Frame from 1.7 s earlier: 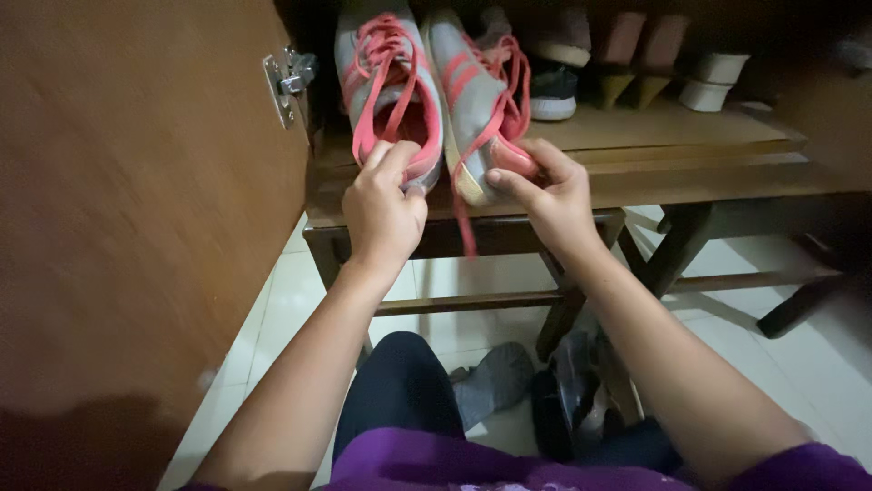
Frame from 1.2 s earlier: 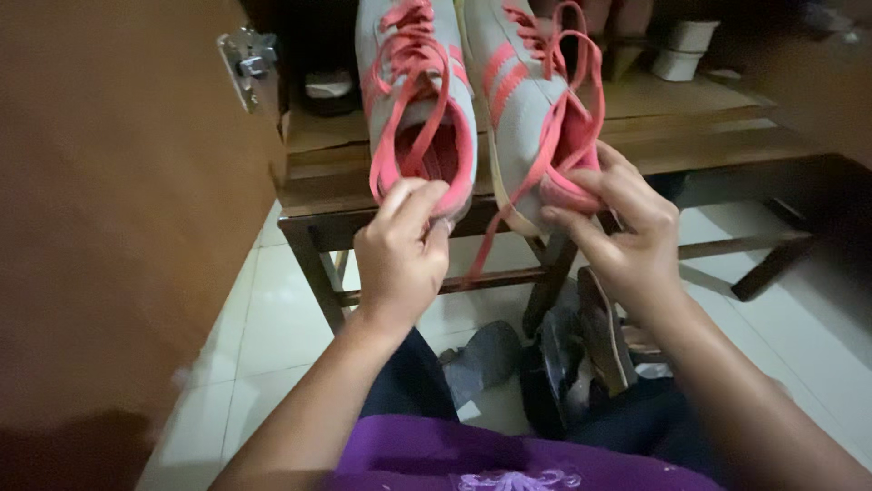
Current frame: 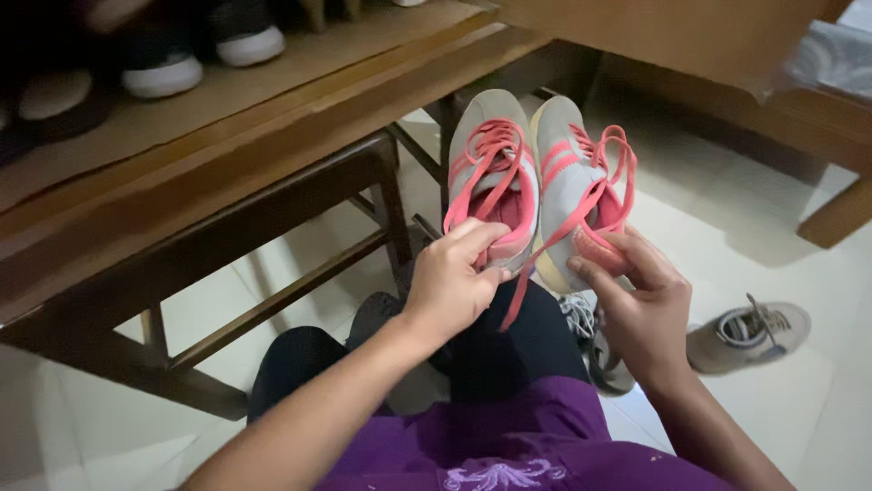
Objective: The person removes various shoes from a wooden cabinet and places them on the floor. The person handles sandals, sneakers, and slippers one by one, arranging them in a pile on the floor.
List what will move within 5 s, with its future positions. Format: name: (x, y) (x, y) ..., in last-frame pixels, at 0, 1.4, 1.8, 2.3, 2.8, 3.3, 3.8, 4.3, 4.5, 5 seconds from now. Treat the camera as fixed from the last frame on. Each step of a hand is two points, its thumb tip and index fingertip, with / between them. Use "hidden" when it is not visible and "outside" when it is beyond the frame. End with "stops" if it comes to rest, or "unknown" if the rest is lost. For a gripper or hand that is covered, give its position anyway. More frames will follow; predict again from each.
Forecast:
grey sneaker with pink laces: (490, 177) (631, 337) (650, 366) (654, 383) (645, 383) (645, 383) (645, 383) hidden hidden hidden
grey sneaker with pink laces: (575, 191) (709, 352) (724, 387) (705, 411) (703, 436) (703, 436) (703, 436) hidden hidden hidden
left hand: (506, 272)/(505, 230) (608, 374)/(637, 353) (652, 398)/(663, 384) (641, 409)/(642, 377) (589, 318)/(588, 305) (469, 267)/(464, 252) (358, 250)/(350, 236) (207, 226)/(192, 213) (131, 205)/(113, 192) (6, 188)/outside
right hand: (578, 267)/(591, 241) (662, 402)/(680, 394) (685, 429)/(705, 424) (668, 450)/(666, 440) (617, 391)/(611, 381) (571, 341)/(565, 332) (507, 287)/(501, 281) (400, 223)/(392, 219) (332, 200)/(324, 198) (198, 160)/(191, 154)

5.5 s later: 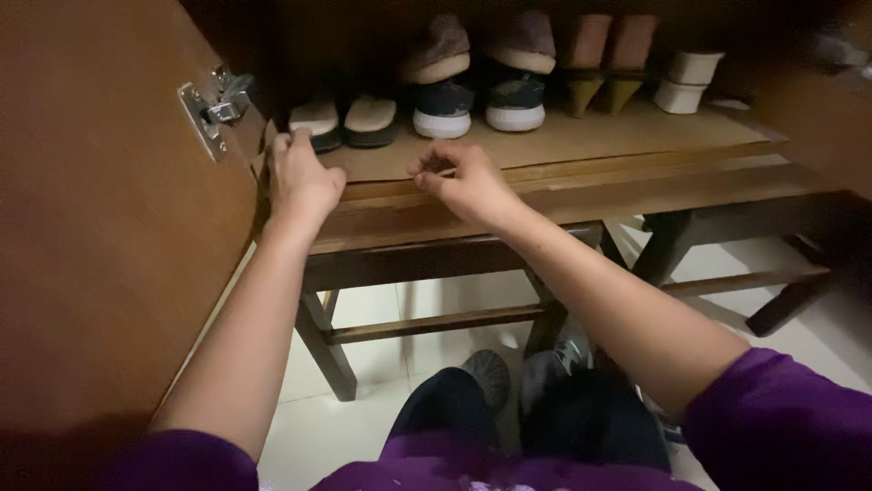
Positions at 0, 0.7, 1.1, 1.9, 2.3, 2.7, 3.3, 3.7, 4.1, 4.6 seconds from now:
navy and beige thong sandal: (313, 120) (307, 111) (303, 111) (311, 145) (312, 169) (312, 164) (310, 178) (351, 186) (465, 197) (634, 249)
navy and beige thong sandal: (371, 119) (357, 113) (354, 115) (371, 136) (386, 161) (388, 158) (391, 161) (425, 172) (526, 203) (691, 273)
left hand: (335, 173)/(306, 131) (334, 132)/(294, 107) (334, 131)/(295, 113) (355, 175)/(306, 151) (367, 227)/(311, 185) (366, 224)/(303, 181) (356, 238)/(303, 193) (391, 237)/(318, 186) (501, 257)/(435, 188) (657, 315)/(620, 237)
right hand: (418, 178)/(415, 170) (350, 146)/(369, 92) (340, 150)/(351, 105) (362, 188)/(363, 141) (379, 232)/(373, 175) (374, 244)/(366, 168) (387, 225)/(382, 170) (429, 237)/(432, 176) (541, 271)/(535, 220) (709, 346)/(683, 279)

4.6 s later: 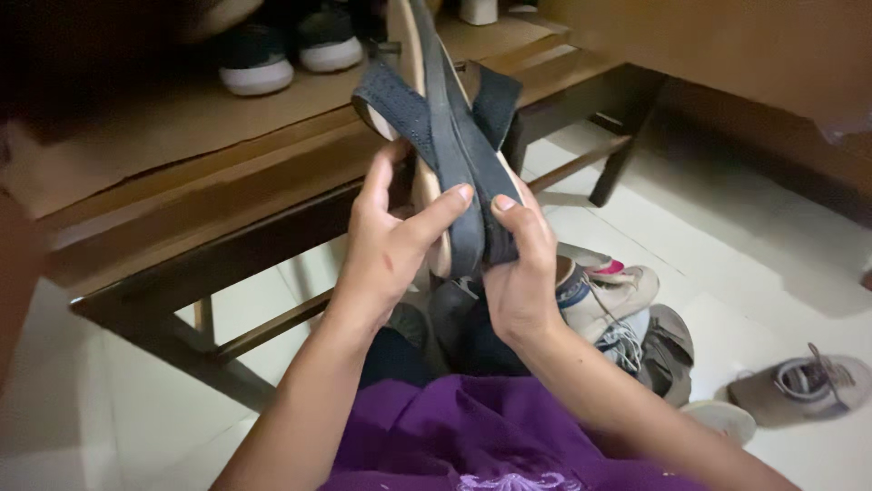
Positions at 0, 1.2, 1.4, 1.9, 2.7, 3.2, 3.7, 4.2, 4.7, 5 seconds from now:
navy and beige thong sandal: (429, 143) (683, 333) (704, 362) (724, 412) (724, 401) stops
navy and beige thong sandal: (480, 150) (702, 374) (722, 404) (740, 457) (759, 486) stops
left hand: (462, 193)/(424, 141) (690, 366)/(649, 320) (712, 401)/(680, 358) (698, 461)/(707, 415) (635, 436)/(673, 394) (578, 352)/(593, 307) (485, 272)/(490, 241) (343, 183)/(344, 165) (241, 81)/(225, 51) (218, 22)/outside
right hand: (508, 205)/(483, 160) (716, 379)/(705, 370) (740, 405)/(741, 395) (751, 448)/(754, 444) (686, 483)/(697, 474) (628, 396)/(626, 385) (539, 306)/(538, 298) (433, 200)/(423, 193) (372, 65)/(369, 46) (340, 28)/outside

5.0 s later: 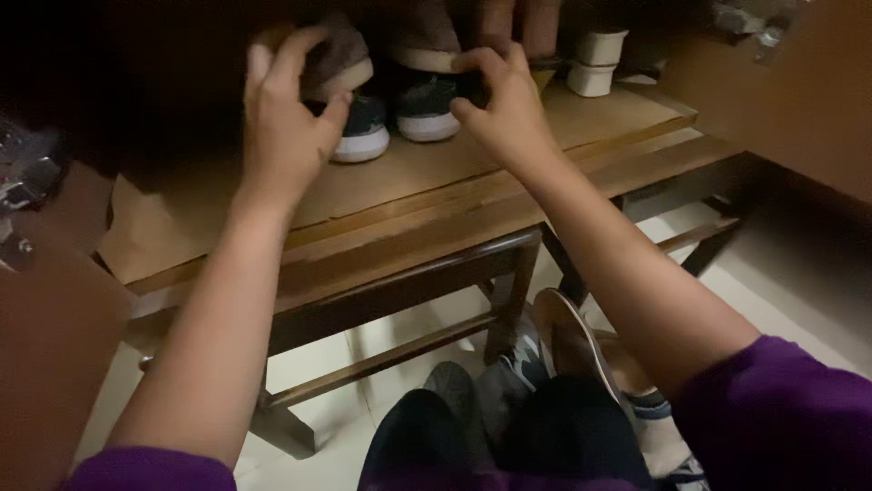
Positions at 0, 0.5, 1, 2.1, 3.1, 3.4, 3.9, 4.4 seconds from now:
lavender slip-on shoe: (334, 60) (339, 57) (338, 58) (372, 92) (583, 232) (658, 310) (739, 420) outside
lavender slip-on shoe: (424, 37) (411, 45) (410, 57) (452, 76) (656, 256) (727, 341) (799, 489) outside
left hand: (346, 98)/(319, 29) (361, 109)/(346, 30) (368, 80)/(330, 37) (420, 179)/(416, 138) (580, 348)/(597, 286) (653, 413)/(676, 341) outside/(768, 427) outside/(749, 469)
right hand: (457, 104)/(460, 61) (414, 92)/(392, 34) (418, 82)/(391, 54) (434, 157)/(434, 126) (611, 327)/(626, 298) (683, 394)/(701, 366) (752, 488)/(777, 464) outside

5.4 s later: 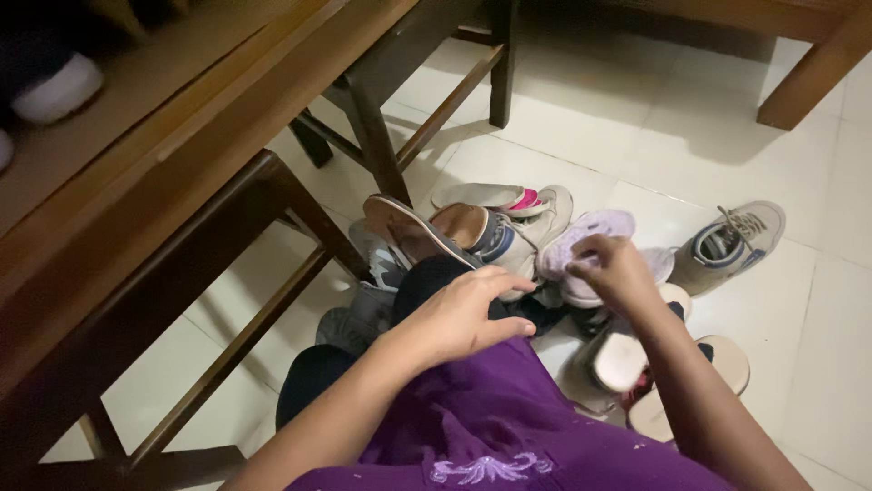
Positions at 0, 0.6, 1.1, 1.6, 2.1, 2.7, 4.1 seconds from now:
navy sneaker with red lining: (52, 79) (52, 79) (52, 79) (52, 79) (52, 79) (47, 49) (19, 51)
left hand: (528, 333)/(530, 287) (442, 319)/(437, 277) (274, 256)/(275, 224) (14, 216)/outside outside outside outside
right hand: (570, 267)/(579, 251) (480, 282)/(480, 268) (323, 252)/(319, 242) (175, 193)/(180, 188) (96, 117)/(99, 111) (53, 95)/outside (12, 100)/outside

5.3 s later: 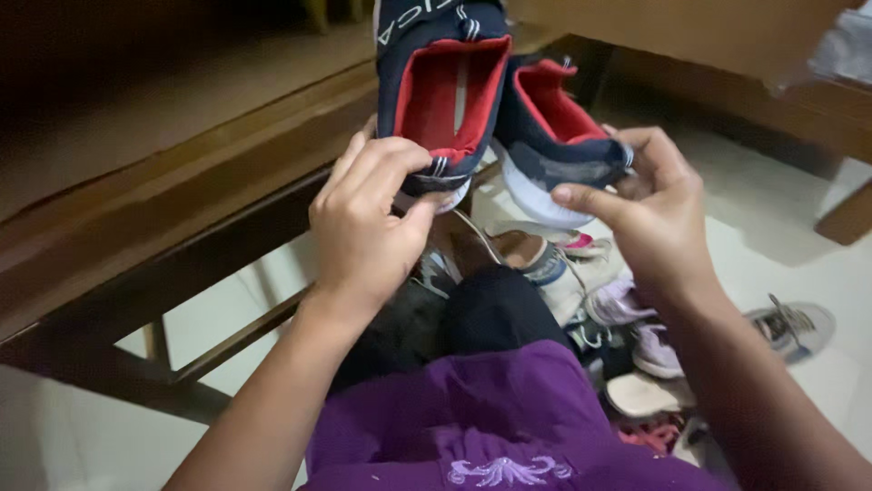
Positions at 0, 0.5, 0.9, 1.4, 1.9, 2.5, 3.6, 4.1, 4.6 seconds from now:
navy sneaker with red lining: (439, 89) (627, 194) (637, 262) (644, 294) (667, 261) (657, 284) (657, 284) (657, 284) hidden
navy sneaker with red lining: (556, 143) (672, 271) (684, 329) (712, 336) (716, 302) (703, 325) (703, 325) (703, 325) hidden
left hand: (443, 197)/(425, 165) (586, 279)/(586, 244) (613, 302)/(605, 272) (629, 322)/(622, 300) (643, 302)/(642, 269) (589, 312)/(588, 293) (456, 260)/(450, 239) (393, 197)/(379, 173) (336, 160)/(319, 135)
right hand: (564, 189)/(594, 147) (662, 310)/(699, 277) (677, 356)/(704, 344) (708, 356)/(726, 359) (708, 332)/(742, 331) (619, 331)/(621, 323) (512, 251)/(510, 246) (447, 180)/(444, 175) (429, 95)/(426, 85)

